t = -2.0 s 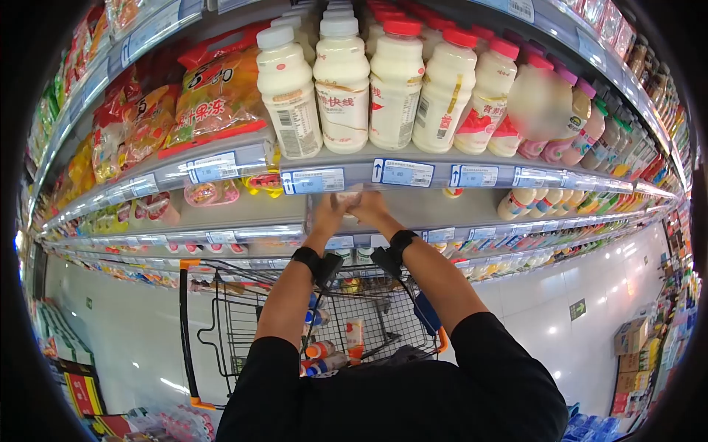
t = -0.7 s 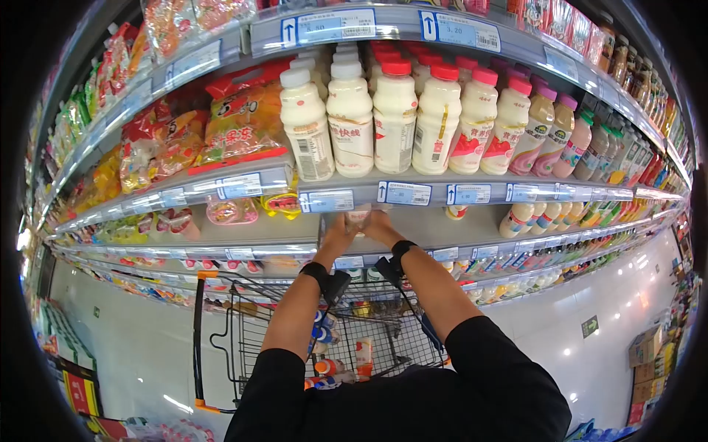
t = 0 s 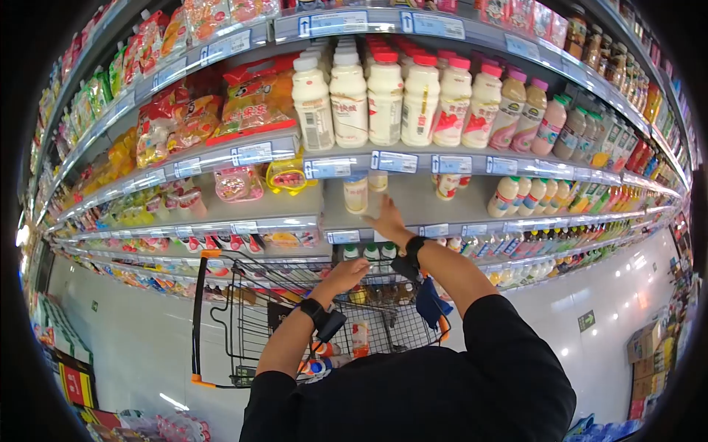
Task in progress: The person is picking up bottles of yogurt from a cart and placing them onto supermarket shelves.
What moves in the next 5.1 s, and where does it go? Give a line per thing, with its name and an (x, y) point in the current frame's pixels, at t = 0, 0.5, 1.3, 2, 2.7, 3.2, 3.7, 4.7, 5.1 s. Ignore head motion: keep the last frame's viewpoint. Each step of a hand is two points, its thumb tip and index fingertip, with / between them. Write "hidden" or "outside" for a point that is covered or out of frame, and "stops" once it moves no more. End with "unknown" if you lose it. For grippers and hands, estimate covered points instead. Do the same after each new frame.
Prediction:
blue-capped yogurt bottle: (321, 322) (321, 322) (321, 322) (341, 336) (351, 345) (360, 338) (430, 282) (407, 206) (399, 224)
left hand: (368, 269)/(366, 266) (367, 343)/(365, 342) (384, 373)/(378, 377) (312, 353)/(312, 354) (318, 349)/(304, 328) (372, 343)/(368, 324) (497, 318)/(500, 276) (488, 301)/(463, 224) (473, 306)/(460, 243)
right hand: (365, 220)/(383, 196) (435, 342)/(434, 338) (426, 349)/(426, 343) (318, 329)/(311, 318) (322, 337)/(320, 326) (383, 308)/(382, 291) (518, 332)/(466, 325) (504, 287)/(438, 299) (490, 287)/(426, 328)

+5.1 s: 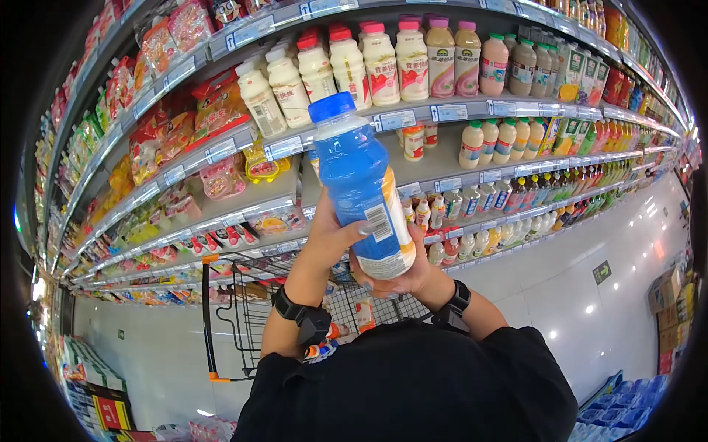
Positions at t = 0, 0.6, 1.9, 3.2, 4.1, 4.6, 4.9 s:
blue-capped yogurt bottle: (363, 188) (394, 225) (354, 256) (354, 164) stops
left hand: (370, 224)/(362, 173) (402, 256)/(395, 203) (365, 277)/(357, 247) (354, 174)/(342, 164) (352, 180)/(340, 166) (332, 171)/(316, 165) (334, 171)/(323, 171)
right hand: (414, 214)/(349, 259) (416, 270)/(362, 254) (355, 294)/(360, 267) (349, 171)/(361, 161) (347, 174)/(355, 163) stops

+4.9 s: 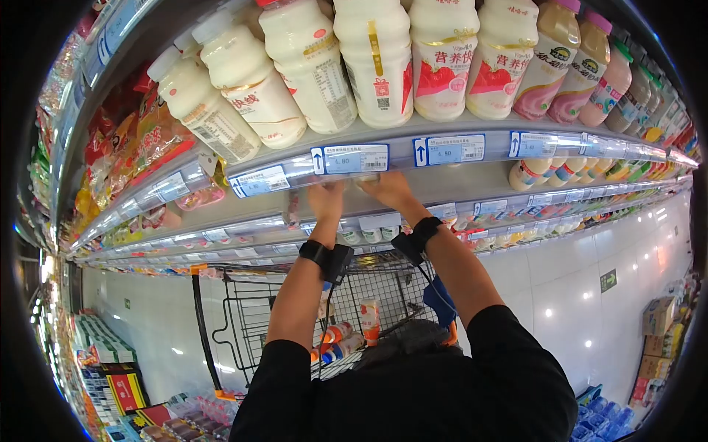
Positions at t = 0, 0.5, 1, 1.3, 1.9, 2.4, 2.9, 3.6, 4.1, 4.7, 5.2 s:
orange-capped yogurt bottle: (337, 333) (337, 333) (337, 333) (337, 333) (337, 333) (337, 333) (340, 338) (345, 330) (380, 342) (421, 349) (366, 371)
left hand: (342, 180)/(326, 177) (343, 179)/(323, 173) (340, 181)/(322, 174) (340, 182)/(322, 174) (331, 196)/(308, 183) (332, 326)/(329, 323) (329, 343)/(329, 338) (333, 342)/(327, 329) (365, 379)/(370, 344) outside/(420, 417) outside/(336, 436)
right hand: (360, 187)/(371, 171) (359, 181)/(370, 163) (360, 183)/(370, 165) (359, 181)/(369, 164) (371, 179)/(383, 160) (347, 323)/(344, 315) (324, 340)/(319, 328) (325, 334)/(328, 322) (358, 377)/(357, 361) outside/(416, 417) outside

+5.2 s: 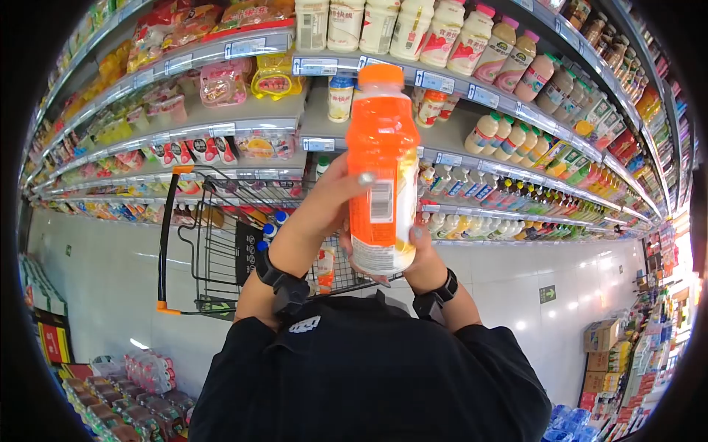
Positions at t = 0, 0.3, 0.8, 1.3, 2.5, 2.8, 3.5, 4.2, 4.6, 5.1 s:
orange-capped yogurt bottle: (382, 171) (366, 159) (360, 151) (391, 172) (453, 164) (455, 135) hidden hidden hidden hidden
left hand: (374, 178)/(389, 147) (348, 159)/(368, 137) (342, 149)/(360, 126) (389, 172)/(400, 150) (453, 178)/(463, 137) (465, 149)/(463, 121) (449, 130)/(446, 118) (427, 121)/(422, 112) (431, 120)/(424, 111) (432, 119)/(423, 112)
right hand: (417, 232)/(349, 212) (405, 210)/(332, 200) (395, 190)/(328, 189) (418, 203)/(353, 185) (446, 159)/(462, 146) (453, 135)/(465, 130) (446, 134)/(451, 132) (443, 126)/(445, 128) (439, 128)/(441, 129) (443, 128)/(449, 122)

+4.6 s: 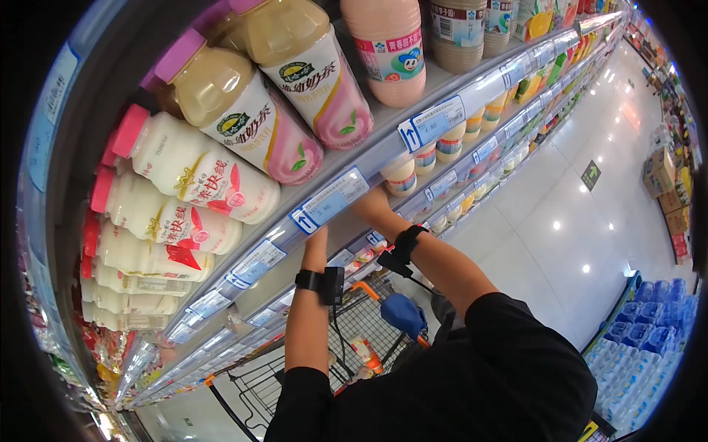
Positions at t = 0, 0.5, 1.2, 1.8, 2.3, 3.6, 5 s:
blue-capped yogurt bottle: (308, 346) (308, 346) (308, 346) (308, 346) (308, 346) (306, 346) (349, 404)
left hand: (327, 201)/(313, 193) (327, 203)/(313, 197) (375, 391)/(373, 385) (380, 390)/(378, 391) (383, 391)/(380, 389) (306, 372)/(310, 369) outside/(347, 434)
right hand: (346, 194)/(350, 188) (348, 195)/(350, 179) (403, 359)/(401, 353) (404, 363)/(408, 355) (409, 365)/(410, 355) (303, 351)/(297, 347) (387, 421)/(362, 402)

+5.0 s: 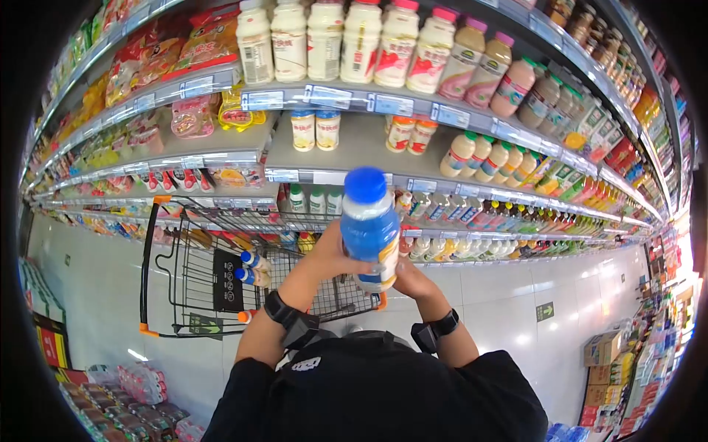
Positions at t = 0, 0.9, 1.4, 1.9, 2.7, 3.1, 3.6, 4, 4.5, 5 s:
blue-capped yogurt bottle: (371, 230) (473, 191) (450, 186) (441, 190) (365, 207) (323, 184) (298, 155) (293, 144) (299, 136) (298, 137)
left hand: (374, 271)/(382, 226) (481, 279)/(463, 178) (450, 274)/(444, 177) (439, 249)/(431, 181) (372, 229)/(360, 190) (328, 190)/(324, 153) (303, 162)/(294, 133) (300, 152)/(290, 130) (305, 144)/(292, 130) (301, 144)/(291, 130)
right hand: (397, 261)/(366, 250) (508, 253)/(432, 218) (488, 247)/(415, 217) (483, 235)/(414, 211) (352, 237)/(358, 207) (318, 172)/(324, 147) (300, 157)/(303, 137) (297, 155)/(300, 136) (297, 151)/(308, 140) (297, 150)/(307, 140)

